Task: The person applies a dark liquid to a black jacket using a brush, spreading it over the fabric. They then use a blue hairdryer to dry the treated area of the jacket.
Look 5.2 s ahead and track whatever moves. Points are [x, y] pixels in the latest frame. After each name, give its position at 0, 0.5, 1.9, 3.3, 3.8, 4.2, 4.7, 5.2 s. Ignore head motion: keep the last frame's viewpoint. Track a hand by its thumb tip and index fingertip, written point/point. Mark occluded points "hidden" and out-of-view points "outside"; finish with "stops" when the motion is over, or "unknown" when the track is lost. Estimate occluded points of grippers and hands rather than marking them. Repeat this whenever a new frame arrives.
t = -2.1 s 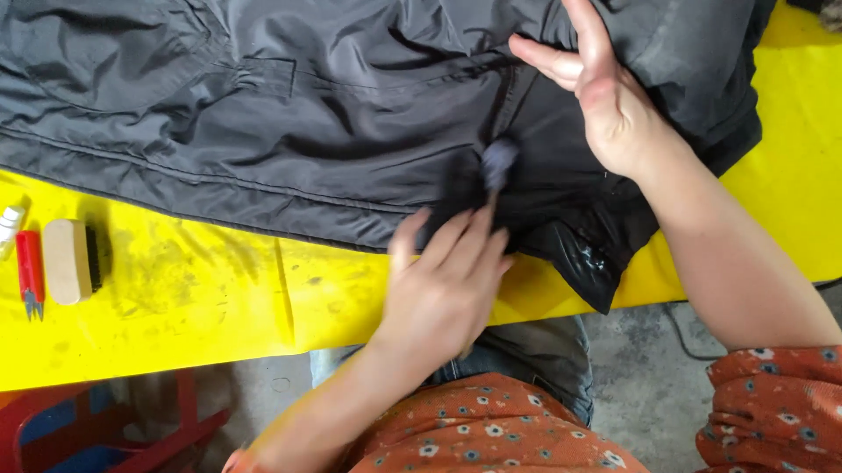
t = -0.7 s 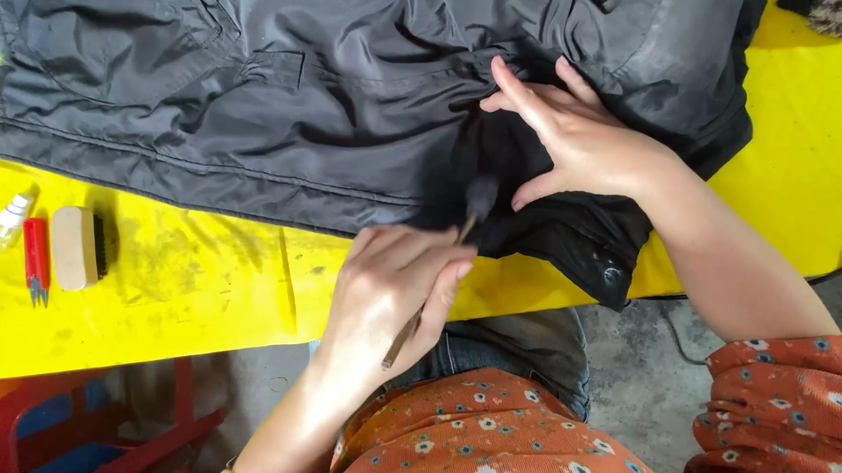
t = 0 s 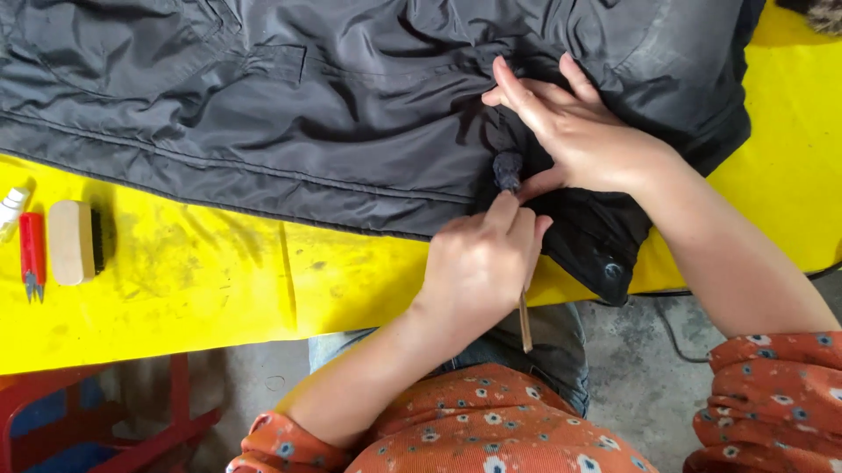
wooden stick brush with blue cloth tip: [508, 184] [491, 142] [462, 143] [507, 185] [425, 152] [464, 127] [523, 175] [416, 154]
left hand: [545, 224]/[521, 237] [499, 190]/[500, 188] [448, 177]/[462, 183] [532, 225]/[514, 226] [434, 196]/[422, 190] [447, 174]/[455, 162] [521, 225]/[526, 213] [409, 197]/[429, 187]
right hand: [520, 194]/[499, 61] [520, 204]/[503, 58] [515, 206]/[508, 53] [518, 196]/[507, 53] [575, 65]/outside [634, 54]/outside [615, 75]/outside [510, 191]/[483, 90]

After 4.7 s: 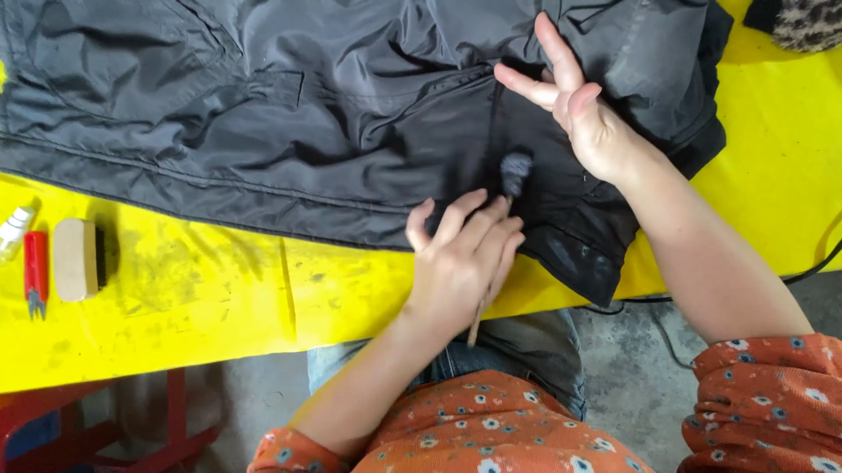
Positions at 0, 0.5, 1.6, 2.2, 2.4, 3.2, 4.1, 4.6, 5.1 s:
wooden stick brush with blue cloth tip: [512, 187] [410, 168] [361, 88] [357, 94] [457, 130] [415, 89] [430, 83] [481, 145] [481, 104]
black jacket: [395, 113] [395, 116] [391, 102] stops
left hand: [511, 234]/[516, 223] [403, 209]/[422, 199] [365, 120]/[376, 119] [320, 136]/[337, 122] [448, 188]/[459, 162] [407, 143]/[378, 130] [426, 140]/[441, 122] [474, 174]/[477, 178] [481, 152]/[486, 148]
right hand: [591, 93]/[542, 23] [500, 202]/[472, 108] [503, 209]/[485, 78] [482, 178]/[469, 36] [488, 173]/[477, 32] [478, 181]/[489, 25] [481, 178]/[491, 20] [488, 172]/[495, 22] [506, 161]/[496, 18]

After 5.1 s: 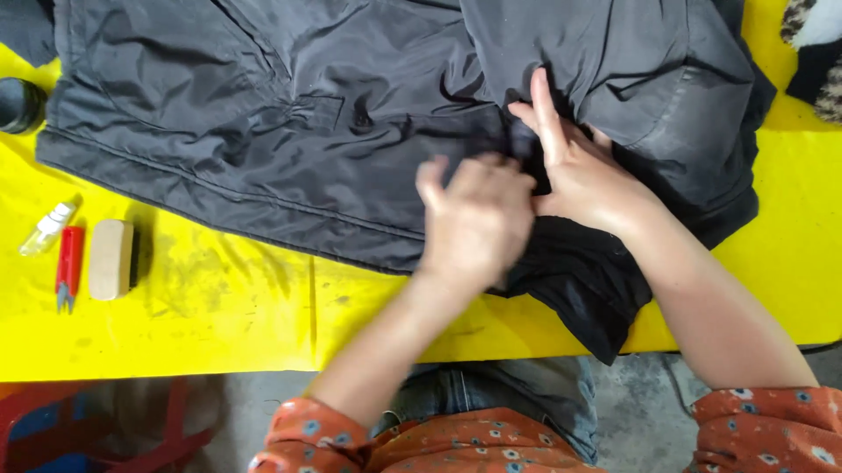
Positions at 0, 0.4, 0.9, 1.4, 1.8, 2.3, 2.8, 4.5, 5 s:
wooden stick brush with blue cloth tip: [517, 152] [414, 128] [521, 238] [388, 196] [387, 199] [430, 128] [516, 168] [527, 202] [519, 173]
left hand: [513, 199]/[518, 194] [394, 167]/[406, 148] [483, 281]/[508, 271] [380, 244]/[393, 229] [376, 243]/[389, 228] [424, 173]/[436, 156] [464, 202]/[484, 189] [467, 229]/[487, 218] [497, 232]/[516, 215]
right hand: [536, 208]/[540, 74] [513, 220]/[543, 72] [557, 135]/[562, 58] [561, 127]/[568, 54] [539, 146]/[590, 43] [516, 200]/[572, 62] [520, 199]/[572, 65] [544, 129]/[587, 50] [610, 102]/[601, 42]

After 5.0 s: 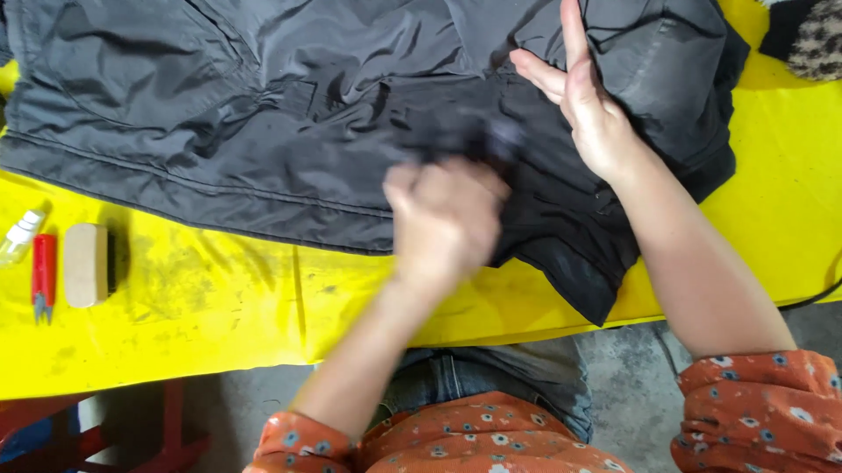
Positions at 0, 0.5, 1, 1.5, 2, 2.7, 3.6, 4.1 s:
wooden stick brush with blue cloth tip: [499, 148] [464, 115] [478, 137] [484, 148] [579, 141] [507, 107] [562, 150] [396, 136]
left hand: [480, 210]/[498, 192] [457, 158]/[469, 149] [467, 193]/[480, 179] [470, 195]/[483, 182] [557, 197]/[569, 182] [483, 152]/[507, 146] [539, 212]/[550, 195] [397, 193]/[409, 176]
right hand: [585, 68]/[573, 9] [634, 63]/outside [640, 67]/[584, 3] [574, 189]/[610, 78] [568, 199]/[603, 80] [563, 201]/[598, 76] [570, 200]/[593, 77] [561, 198]/[592, 78]

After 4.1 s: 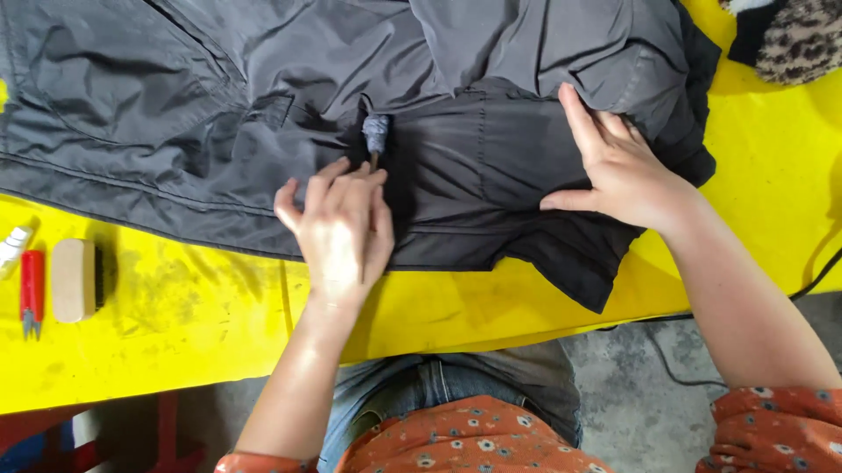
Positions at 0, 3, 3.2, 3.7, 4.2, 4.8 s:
wooden stick brush with blue cloth tip: [375, 146] [401, 226] [295, 163] [270, 138] [463, 264] [400, 244]
black jacket: [380, 126] [369, 146] [381, 131] [411, 148] [406, 148] [409, 154]
left hand: [378, 201]/[390, 184] [384, 293]/[400, 259] [284, 206]/[304, 198] [249, 157]/[273, 151] [409, 286]/[428, 286] [378, 287]/[395, 279]
right hand: [541, 202]/[566, 85] [454, 259]/[435, 120] [428, 220]/[422, 94] [443, 272]/[469, 181] [461, 294]/[471, 190] [478, 289]/[496, 225]

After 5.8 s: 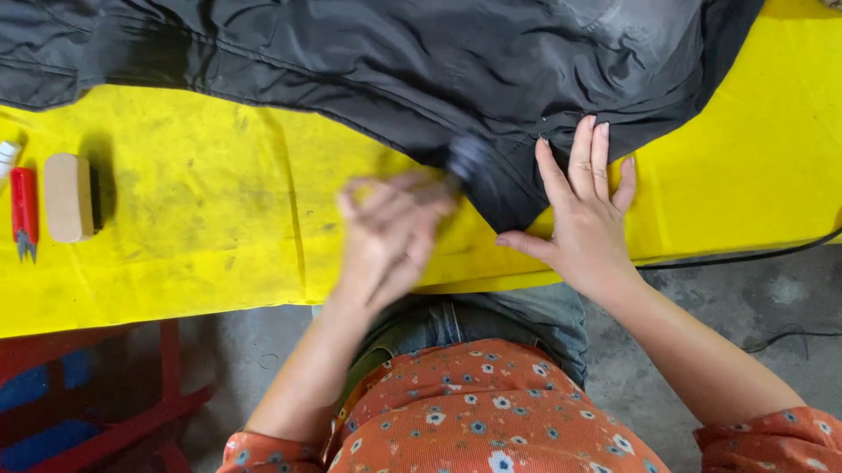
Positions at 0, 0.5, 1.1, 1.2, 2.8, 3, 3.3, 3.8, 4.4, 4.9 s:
wooden stick brush with blue cloth tip: [459, 171] [432, 155] [434, 162] [514, 213] [497, 202] [307, 124] [500, 197] [454, 145] [441, 130] [312, 104]
left hand: [442, 223]/[462, 225] [412, 208]/[428, 201] [419, 220]/[435, 213] [460, 250]/[484, 249] [441, 241]/[462, 230] [317, 176]/[330, 162] [458, 236]/[475, 222] [430, 192]/[449, 188] [433, 203]/[452, 184] [311, 151]/[326, 137]
right hand: [500, 242]/[540, 148] [505, 243]/[537, 147] [522, 215]/[550, 144] [521, 219]/[551, 140] [524, 238]/[551, 136] [530, 238]/[546, 138] [534, 240]/[548, 139] stops

